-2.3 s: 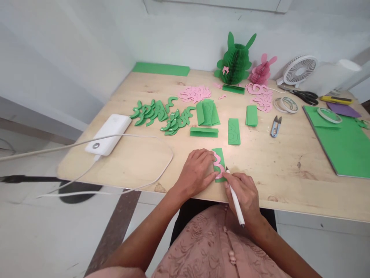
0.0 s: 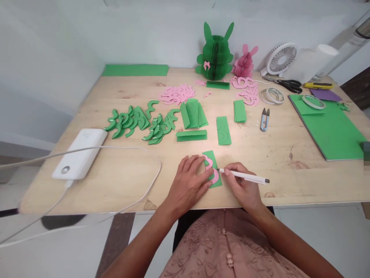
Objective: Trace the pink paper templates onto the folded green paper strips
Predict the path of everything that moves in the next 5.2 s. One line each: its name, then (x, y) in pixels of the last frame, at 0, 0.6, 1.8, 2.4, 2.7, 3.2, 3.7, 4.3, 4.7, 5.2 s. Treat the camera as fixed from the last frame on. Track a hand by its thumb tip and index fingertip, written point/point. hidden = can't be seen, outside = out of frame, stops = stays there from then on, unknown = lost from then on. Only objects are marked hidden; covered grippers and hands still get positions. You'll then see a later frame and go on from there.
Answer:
white pen: (244, 175) (244, 171) (242, 173) (241, 175) (240, 177) (241, 180) (242, 181) (242, 183) (242, 185) (243, 188)
right hand: (226, 170)/(224, 174) (223, 170)/(222, 171) (222, 170)/(220, 172) (222, 171)/(219, 172) (223, 172)/(220, 174) (224, 174)/(220, 175) (225, 175)/(221, 177) (225, 177)/(222, 178) stops

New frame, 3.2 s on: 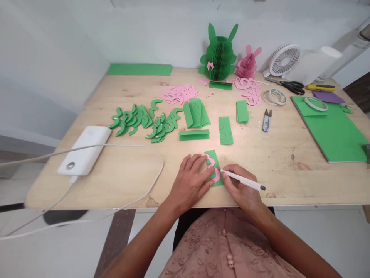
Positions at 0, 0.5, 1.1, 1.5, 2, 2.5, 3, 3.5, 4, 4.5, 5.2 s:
white pen: (242, 179) (243, 181) (244, 183) (244, 184) (245, 187) (250, 186) (248, 188) stops
right hand: (226, 173)/(222, 175) (227, 175)/(223, 176) (227, 176)/(223, 177) (227, 177)/(224, 178) (228, 179)/(225, 180) (229, 180)/(227, 182) (228, 182)/(225, 184) (228, 182)/(225, 184) (228, 181)/(226, 182) stops

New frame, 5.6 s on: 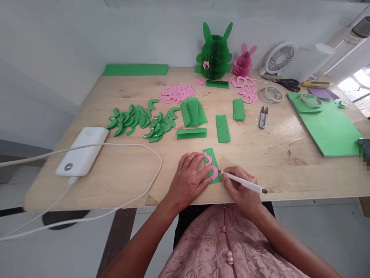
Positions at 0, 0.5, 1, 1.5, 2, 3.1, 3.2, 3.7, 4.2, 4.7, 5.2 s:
white pen: (243, 181) (245, 181) (235, 196) (233, 199) (229, 199) (229, 199) (230, 198) (230, 160) (229, 161) (227, 174) (226, 176)
left hand: (211, 177)/(213, 169) (210, 177)/(213, 170) (211, 177)/(213, 170) (211, 178)/(213, 169) (210, 178)/(212, 167) (201, 164)/(205, 157) stops
right hand: (225, 174)/(223, 175) (226, 174)/(223, 172) (224, 180)/(215, 171) (223, 181)/(214, 171) (221, 182)/(212, 173) (221, 183)/(211, 174) (221, 182)/(211, 173) (212, 159)/(212, 158) (211, 159)/(210, 159) (214, 165)/(209, 159) (214, 165)/(209, 160)

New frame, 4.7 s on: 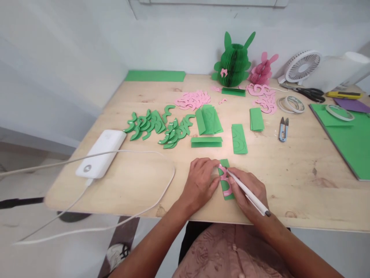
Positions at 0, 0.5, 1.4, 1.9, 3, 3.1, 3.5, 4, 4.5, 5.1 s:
white pen: (247, 192) (246, 193) (240, 200) stops
left hand: (216, 176)/(221, 168) (217, 176)/(222, 168) (217, 176)/(221, 165) (216, 177)/(221, 166) (216, 177)/(222, 167) (217, 177)/(221, 166) (214, 175)/(218, 164) (214, 175)/(218, 163) (212, 175)/(218, 168) (211, 181)/(219, 178)

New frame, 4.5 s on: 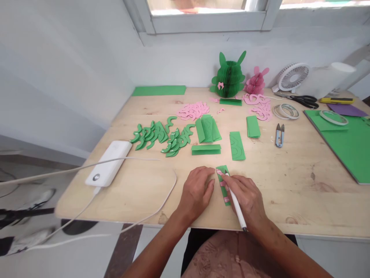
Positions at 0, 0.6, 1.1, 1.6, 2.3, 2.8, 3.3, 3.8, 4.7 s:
left hand: (211, 181)/(216, 174) (211, 187)/(218, 184) (210, 187)/(215, 188) (211, 187)/(215, 188) (208, 189)/(224, 183) (208, 191)/(224, 183) (209, 190)/(217, 186) (211, 192)/(217, 188) (213, 195)/(219, 191)

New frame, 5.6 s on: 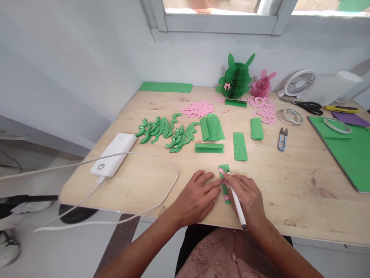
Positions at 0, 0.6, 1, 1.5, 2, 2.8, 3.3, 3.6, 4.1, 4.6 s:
left hand: (216, 197)/(220, 195) (215, 193)/(220, 190) (216, 189)/(218, 188) (216, 190)/(218, 188) (216, 190)/(218, 188) (215, 189)/(224, 183) (216, 189)/(226, 182) (216, 190)/(225, 182) (215, 190)/(225, 182) (213, 190)/(224, 185)

